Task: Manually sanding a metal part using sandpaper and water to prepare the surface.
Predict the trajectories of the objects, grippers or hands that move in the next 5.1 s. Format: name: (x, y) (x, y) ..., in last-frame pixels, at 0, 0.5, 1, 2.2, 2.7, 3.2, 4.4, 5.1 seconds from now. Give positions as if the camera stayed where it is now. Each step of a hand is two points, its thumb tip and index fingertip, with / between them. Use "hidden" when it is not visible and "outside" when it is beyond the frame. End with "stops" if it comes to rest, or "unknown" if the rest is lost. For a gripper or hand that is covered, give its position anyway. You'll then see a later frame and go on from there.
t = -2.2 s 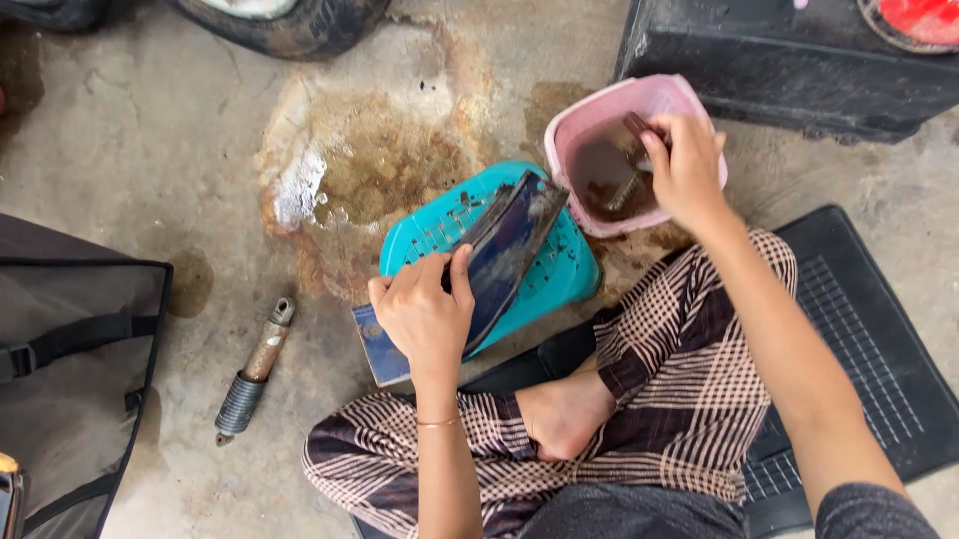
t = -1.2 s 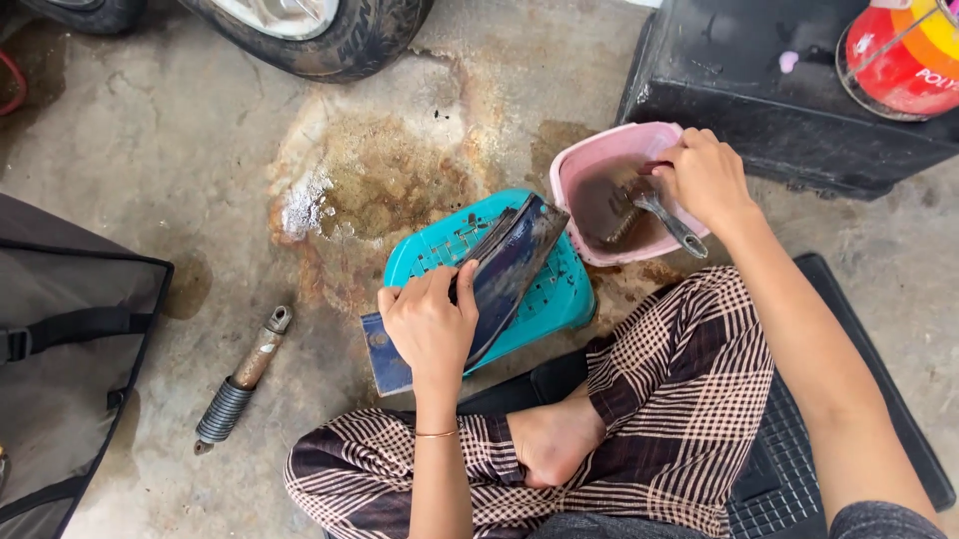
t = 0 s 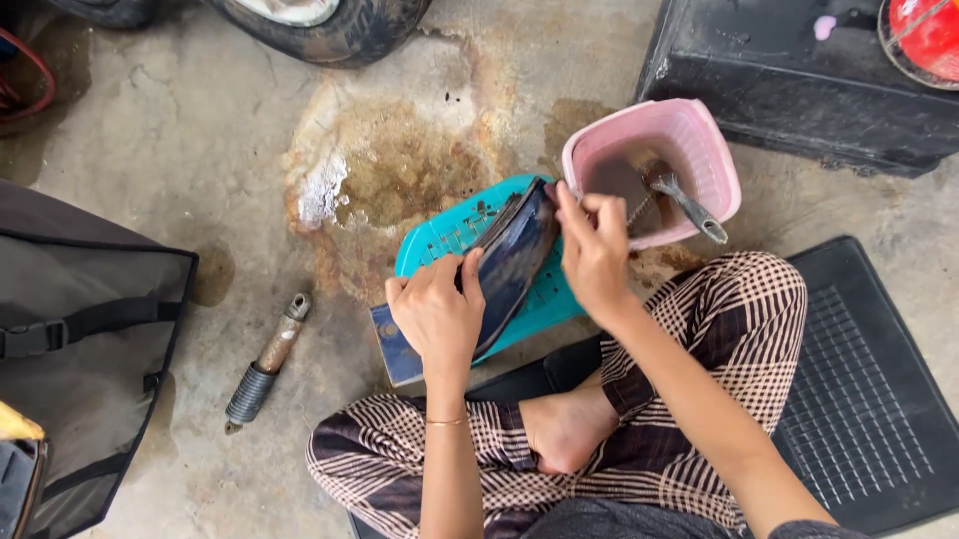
small folded reddish-brown sandpaper: (553, 195) (504, 273) (564, 217) (550, 224) (528, 236) (546, 213) (514, 232) (514, 240)
right hand: (562, 210)/(557, 188) (522, 287)/(508, 274) (570, 236)/(564, 207) (557, 239)/(550, 223) (531, 250)/(525, 240) (551, 224)/(545, 214) (532, 230)/(515, 233) (535, 248)/(517, 241)

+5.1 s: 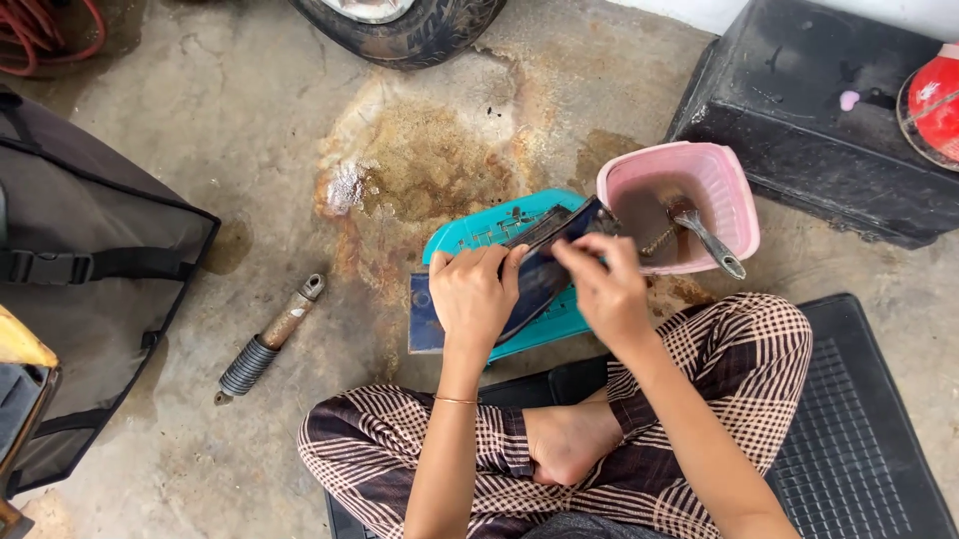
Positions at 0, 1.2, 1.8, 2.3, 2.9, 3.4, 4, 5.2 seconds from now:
small folded reddish-brown sandpaper: (554, 246) (602, 218) (573, 267) (612, 222) (565, 262) (598, 206) (599, 208) (677, 191)
right hand: (573, 256)/(558, 246) (609, 231)/(604, 214) (581, 271)/(571, 261) (617, 235)/(608, 222) (574, 271)/(562, 262) (607, 216)/(597, 202) (604, 209)/(610, 191) (679, 199)/(684, 179)

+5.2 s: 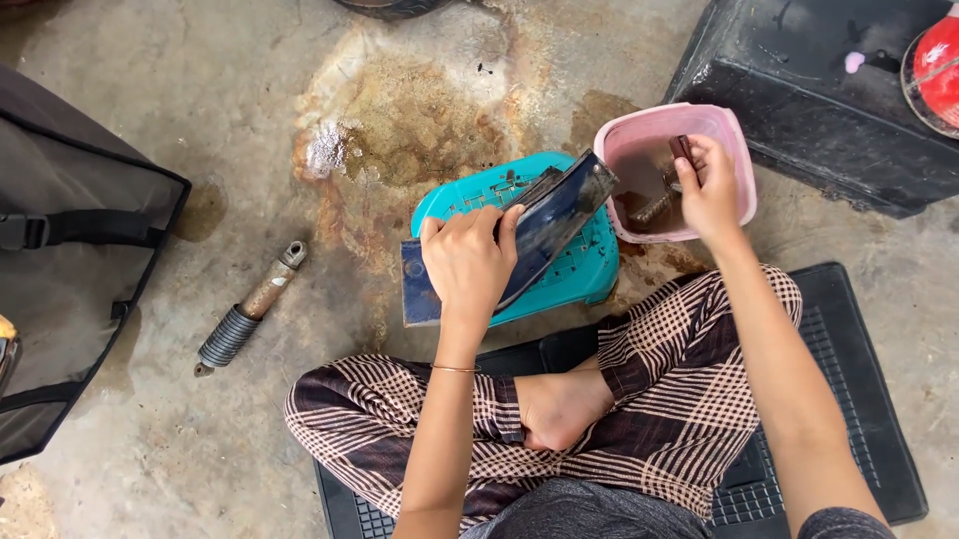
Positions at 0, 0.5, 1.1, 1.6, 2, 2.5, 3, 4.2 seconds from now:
small folded reddish-brown sandpaper: (680, 151) (668, 177) (649, 202) (533, 251) (559, 214) (602, 172) (545, 245) (610, 174)
right hand: (682, 160)/(688, 138) (667, 177)/(677, 154) (651, 198)/(656, 174) (549, 258)/(527, 253) (572, 216)/(557, 209) (614, 189)/(609, 165) (560, 253)/(548, 234) (622, 188)/(620, 159)

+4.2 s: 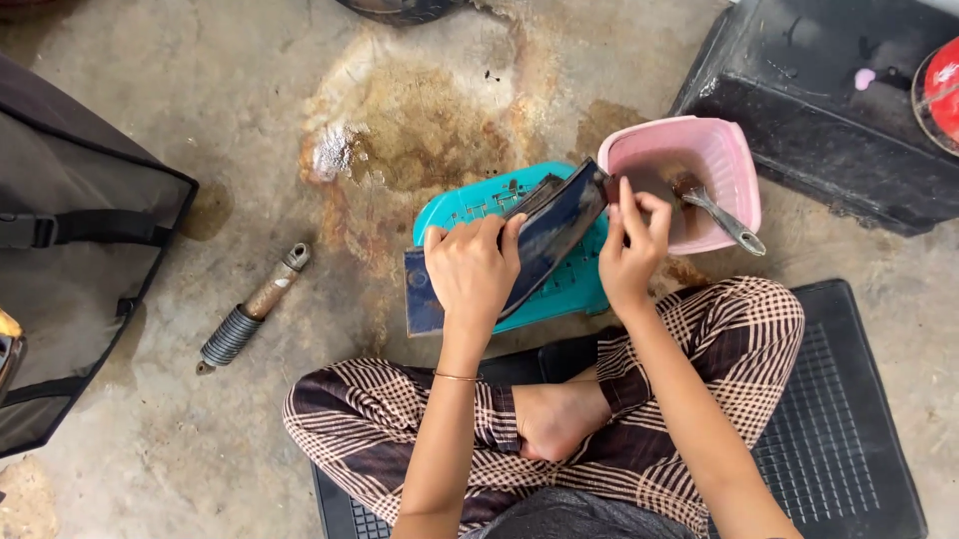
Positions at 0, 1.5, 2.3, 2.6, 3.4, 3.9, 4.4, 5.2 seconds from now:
curved dark blue metal panel: (515, 256) (515, 257) (517, 260) (517, 259) (517, 260) (521, 265) (524, 269) (512, 276)
small folded reddish-brown sandpaper: (613, 190) (613, 200) (551, 240) (589, 197) (544, 233) (602, 190) (617, 178) (558, 251)
left hand: (520, 216)/(501, 235) (522, 219)/(503, 236) (522, 220)/(502, 236) (524, 219)/(503, 238) (527, 223)/(505, 241) (531, 227)/(508, 248) (530, 229)/(508, 248) (517, 240)/(497, 255)
right hand: (625, 204)/(624, 175) (622, 219)/(623, 192) (576, 244)/(567, 223) (599, 218)/(596, 190) (559, 248)/(550, 222) (612, 209)/(613, 179) (627, 196)/(629, 169) (572, 261)/(565, 244)

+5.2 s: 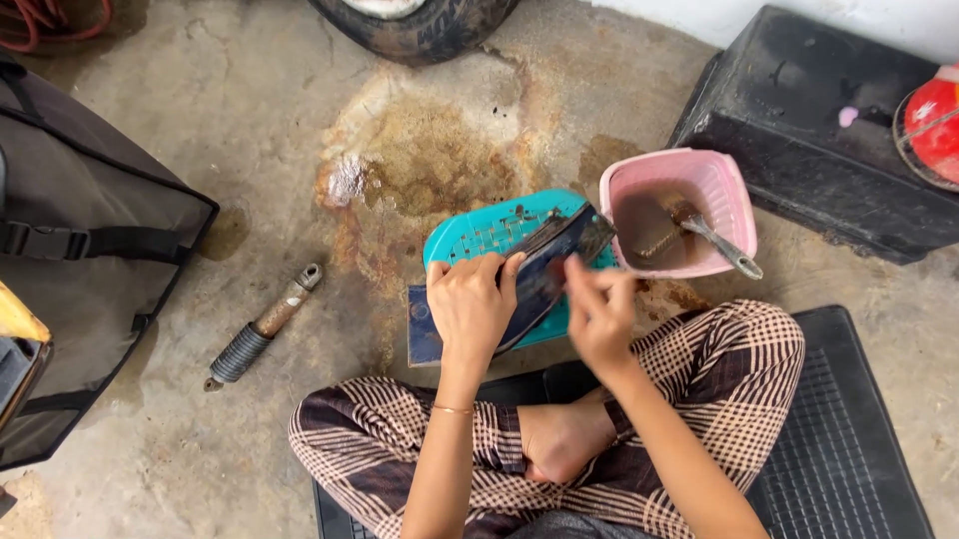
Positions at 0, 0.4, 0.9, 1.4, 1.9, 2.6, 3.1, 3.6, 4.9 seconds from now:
small folded reddish-brown sandpaper: (559, 268) (541, 282) (594, 225) (536, 267) (591, 224) (596, 223) (533, 278) (573, 238) (591, 226)
right hand: (573, 278)/(565, 261) (561, 291)/(547, 276) (604, 241)/(602, 215) (550, 276)/(543, 255) (600, 240)/(599, 215) (606, 239)/(604, 215) (547, 286)/(539, 267) (585, 252)/(582, 227) (598, 240)/(600, 215)

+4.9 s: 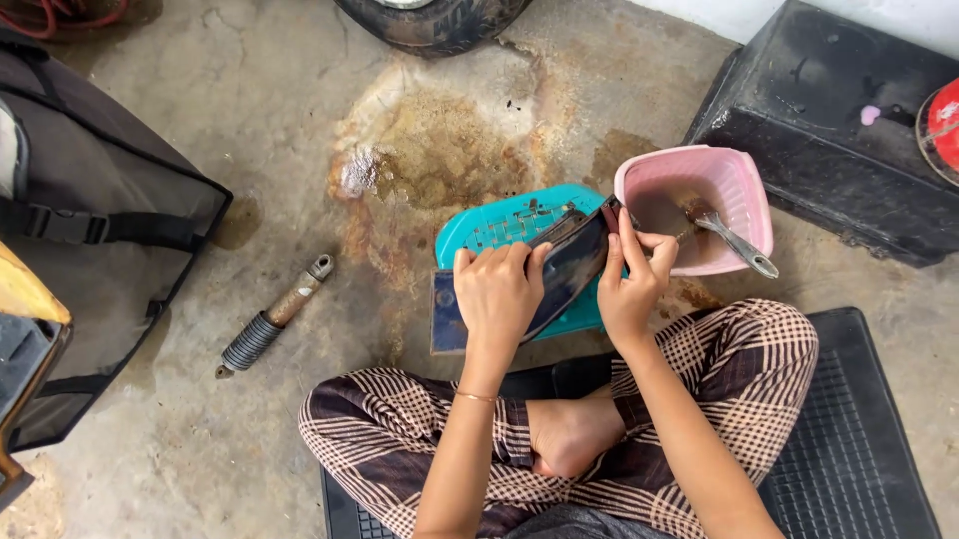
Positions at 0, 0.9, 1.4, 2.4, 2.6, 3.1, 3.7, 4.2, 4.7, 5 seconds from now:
curved dark blue metal panel: (536, 281) (522, 279) (518, 277) (533, 259) (527, 262) (522, 269) (515, 278) stops
small folded reddish-brown sandpaper: (611, 219) (548, 277) (544, 270) (555, 258) (625, 206) (595, 217) (599, 214) (573, 222) (561, 239) (546, 248)
left hand: (548, 245)/(526, 263) (530, 245)/(510, 257) (528, 241)/(505, 255) (547, 222)/(522, 240) (542, 227)/(520, 243) (530, 234)/(510, 254) (525, 242)/(503, 265) stops
right hand: (618, 233)/(621, 208) (558, 287)/(553, 274) (554, 284)/(551, 266) (567, 272)/(558, 251) (629, 219)/(633, 203) (601, 232)/(598, 210) (606, 229)/(607, 208) (582, 243)/(581, 215) (575, 257)/(568, 233) (563, 269)/(552, 245)

